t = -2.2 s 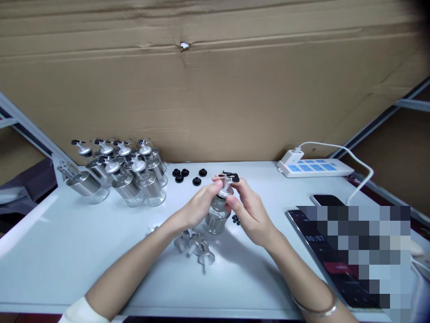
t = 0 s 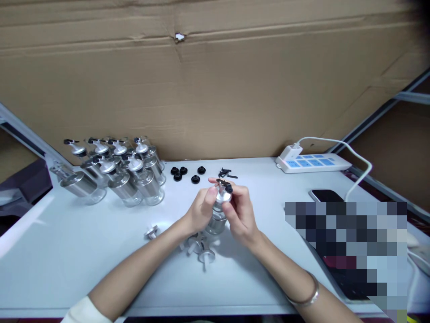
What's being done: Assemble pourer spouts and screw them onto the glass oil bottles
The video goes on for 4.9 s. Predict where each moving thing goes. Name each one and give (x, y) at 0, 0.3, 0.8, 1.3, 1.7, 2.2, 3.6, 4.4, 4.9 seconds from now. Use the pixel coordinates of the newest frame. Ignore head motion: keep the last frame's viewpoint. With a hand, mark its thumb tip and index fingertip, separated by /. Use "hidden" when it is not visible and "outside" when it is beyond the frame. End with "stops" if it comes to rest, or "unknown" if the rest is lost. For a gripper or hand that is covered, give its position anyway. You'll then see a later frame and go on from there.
assembled pourer spout with black flip cap: (223, 193) (221, 192) (220, 194) (220, 194) (219, 193) (217, 196) (223, 195) (116, 141) outside
glass oil bottle with steel sleeve: (217, 216) (217, 216) (217, 220) (218, 221) (218, 220) (218, 222) (219, 224) (154, 178) (50, 193)
left hand: (217, 185)/(223, 207) (215, 183)/(220, 205) (211, 186)/(216, 206) (211, 186)/(216, 208) (229, 197)/(223, 209) (230, 200)/(229, 212) (220, 197)/(228, 193) (125, 166)/(146, 150) (36, 174)/outside
right hand: (227, 202)/(220, 190) (227, 195)/(216, 185) (225, 200)/(212, 189) (226, 202)/(212, 191) (227, 198)/(210, 187) (222, 190)/(218, 184) (217, 220)/(224, 180) (242, 201)/(244, 173) (239, 201)/(238, 176)

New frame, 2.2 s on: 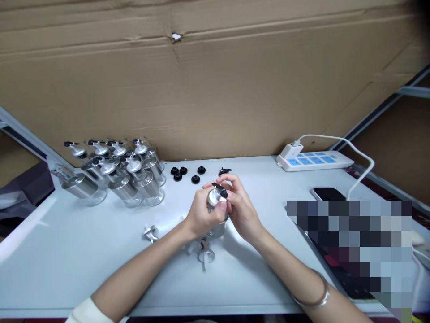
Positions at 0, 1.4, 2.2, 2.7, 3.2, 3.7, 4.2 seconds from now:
assembled pourer spout with black flip cap: (216, 196) (222, 195) (110, 143) outside (57, 170) (81, 169) (85, 167)
glass oil bottle with steel sleeve: (218, 222) (218, 224) (149, 179) (49, 196) (87, 192) (101, 189) (103, 188)
left hand: (229, 199)/(228, 211) (219, 196)/(228, 193) (120, 167)/(143, 151) (36, 177)/outside (81, 166)/(73, 165) (98, 168)/(85, 164) (94, 189)/(69, 179)
right hand: (221, 190)/(218, 184) (216, 220)/(223, 180) (241, 201)/(242, 173) (238, 201)/(237, 175) (229, 198)/(227, 176) (222, 201)/(217, 181) (210, 205)/(202, 194)

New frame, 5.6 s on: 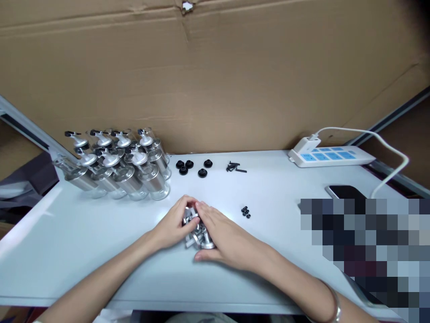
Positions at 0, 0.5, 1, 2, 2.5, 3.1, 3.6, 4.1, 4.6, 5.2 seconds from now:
bare metal spout: (200, 230) (196, 226) (196, 226) (195, 210) (207, 205) (224, 227) (227, 218) (225, 216) (224, 214) (222, 211)
bare metal spout: (187, 217) (181, 204) (179, 201) hidden hidden hidden hidden hidden hidden hidden
bare metal spout: (207, 241) (201, 251) stops
left hand: (197, 218)/(199, 206) (181, 206)/(180, 187) (181, 205)/(177, 201) (197, 210)/(200, 211) (210, 202)/(204, 206) (225, 221)/(217, 228) (226, 220)/(223, 220) (229, 224)/(226, 220) (225, 220)/(224, 218) (224, 218)/(223, 216)
right hand: (194, 265)/(191, 206) (195, 261)/(192, 203) (217, 204)/(207, 201) (210, 231)/(204, 227) (209, 227)/(217, 228) (217, 212)/(226, 223) (223, 200)/(229, 212) (230, 192)/(228, 202) (251, 199)/(243, 204) (255, 206)/(242, 211)

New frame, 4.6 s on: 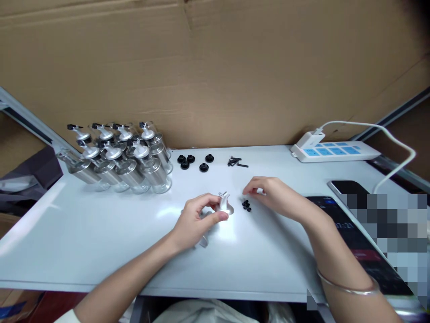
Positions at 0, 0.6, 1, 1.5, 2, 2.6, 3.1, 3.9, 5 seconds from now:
small black spout tip: hidden (245, 203) (245, 187) (233, 186) (229, 190) (228, 189) (228, 189) (227, 190) hidden
right hand: (252, 192)/(244, 198) (255, 200)/(243, 205) (249, 189)/(248, 192) (230, 188)/(228, 184) (231, 192)/(226, 190) (229, 194)/(232, 194) (226, 195)/(230, 192) (226, 194)/(228, 194) (227, 191)/(224, 194)

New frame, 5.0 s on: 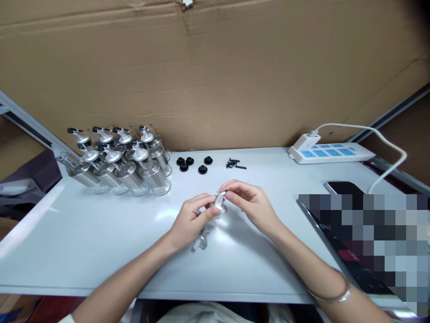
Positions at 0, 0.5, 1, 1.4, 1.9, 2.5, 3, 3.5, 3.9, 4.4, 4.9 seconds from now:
bare metal spout: (220, 203) (223, 206) (221, 202) (217, 201) (215, 204) (221, 195) (223, 193) (225, 190) (228, 192) (230, 188) (224, 191)
black rubber stopper: (202, 169) (202, 169) (202, 169) (202, 169) (202, 169) (202, 169) (202, 169) (206, 171) (217, 191) (211, 191) (208, 190)
left hand: (222, 206)/(226, 210) (216, 197)/(231, 206) (217, 200)/(221, 196) (214, 195)/(214, 201) (216, 195)/(214, 203) (204, 181)/(203, 179) (199, 170)/(210, 168) (202, 170)/(210, 169) (212, 191)/(218, 185) (206, 192)/(213, 187) (203, 189)/(209, 184)
right hand: (225, 193)/(222, 196) (230, 192)/(223, 196) (231, 189)/(220, 186) (223, 203)/(216, 195) (223, 202)/(214, 201) (226, 198)/(220, 197) (229, 193)/(222, 194) (229, 192)/(224, 191) (233, 195)/(228, 194) (236, 189)/(230, 189) (229, 194)/(225, 193)

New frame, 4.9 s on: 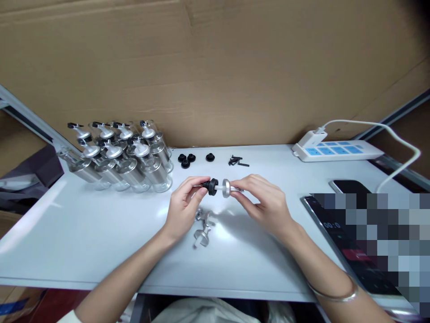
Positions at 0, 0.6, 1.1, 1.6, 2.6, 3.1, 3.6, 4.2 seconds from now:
bare metal spout: (227, 188) (225, 190) (223, 193) (222, 195) (232, 191) (226, 193) (221, 196) (217, 194)
black rubber stopper: (212, 187) (215, 189) (213, 192) (214, 195) (225, 191) (220, 196) (219, 205) (213, 195)
left hand: (205, 186)/(211, 181) (214, 196)/(214, 186) (211, 198)/(214, 190) (212, 201)/(215, 192) (210, 194)/(213, 183) (216, 198)/(215, 192) (218, 206)/(216, 194) (213, 188)/(212, 191)
right hand: (232, 191)/(227, 190) (232, 193)/(226, 193) (228, 196)/(223, 196) (227, 198)/(222, 198) (232, 188)/(227, 196) (224, 192)/(218, 199) (221, 192)/(217, 193) (220, 196)/(215, 190)

